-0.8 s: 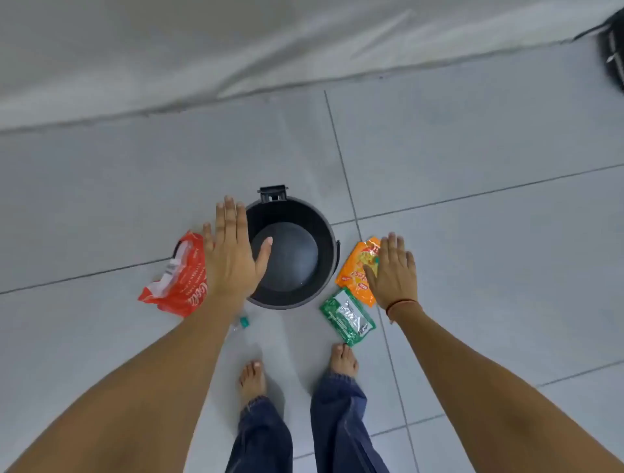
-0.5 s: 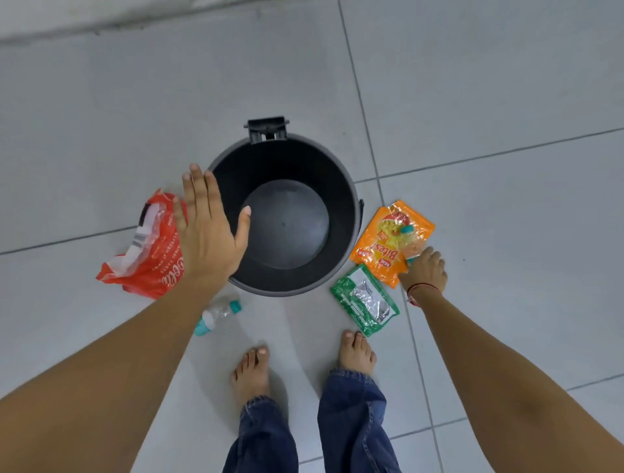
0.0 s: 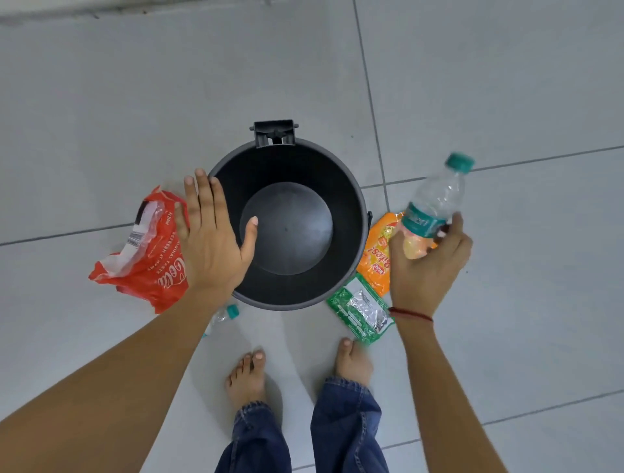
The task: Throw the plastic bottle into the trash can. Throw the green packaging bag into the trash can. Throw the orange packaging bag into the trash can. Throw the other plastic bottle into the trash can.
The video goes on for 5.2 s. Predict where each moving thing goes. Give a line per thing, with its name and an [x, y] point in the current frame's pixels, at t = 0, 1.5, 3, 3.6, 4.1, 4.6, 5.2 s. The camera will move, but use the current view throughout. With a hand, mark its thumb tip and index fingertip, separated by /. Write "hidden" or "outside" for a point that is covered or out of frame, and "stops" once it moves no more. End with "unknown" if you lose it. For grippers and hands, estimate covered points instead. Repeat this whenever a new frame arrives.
clear plastic bottle with teal cap and label: [433, 205] hidden [319, 219] hidden hidden hidden hidden
green packaging bag: [361, 308] [291, 229] hidden [313, 228] [313, 228] [313, 228] hidden
orange snack bag: [381, 253] [381, 253] [281, 211] [267, 233] stops
clear plastic bottle with teal cap and label: [217, 319] [217, 319] [217, 319] [217, 319] [214, 325] [249, 228] [295, 247]
red Coca-Cola packaging bag: [148, 254] [148, 254] [148, 254] [148, 254] [148, 254] [148, 254] [165, 270]
left hand: [251, 217]/[209, 178] [248, 214]/[209, 178] [240, 211]/[209, 178] [172, 258]/[145, 265] [216, 337]/[208, 310] [252, 244]/[207, 221] [221, 313]/[193, 283]
right hand: [399, 233]/[454, 217] [296, 221]/[309, 218] [261, 260]/[271, 218] [314, 208]/[350, 166] [317, 205]/[353, 163] [317, 204]/[351, 163] [320, 202]/[352, 162]

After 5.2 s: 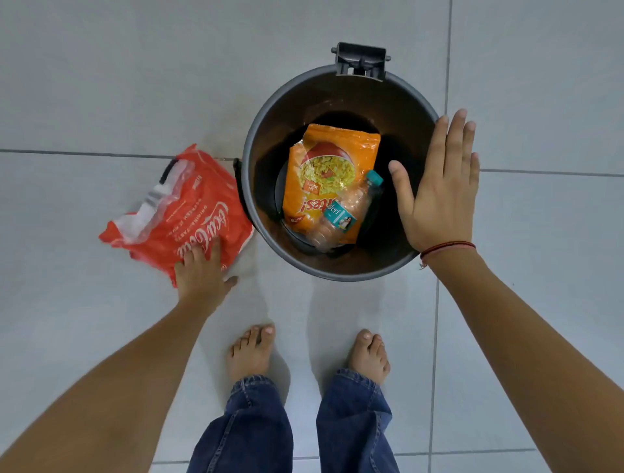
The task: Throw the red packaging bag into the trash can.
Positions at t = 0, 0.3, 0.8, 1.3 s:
red Coca-Cola packaging bag: [182, 216] [180, 223] [255, 163] [330, 181]
left hand: [236, 276]/[211, 236] [220, 272]/[211, 270] [268, 308]/[265, 278] [379, 201]/[375, 175]
right hand: [397, 158]/[447, 115] [398, 158]/[447, 116] [408, 155]/[446, 118] [412, 154]/[445, 123]

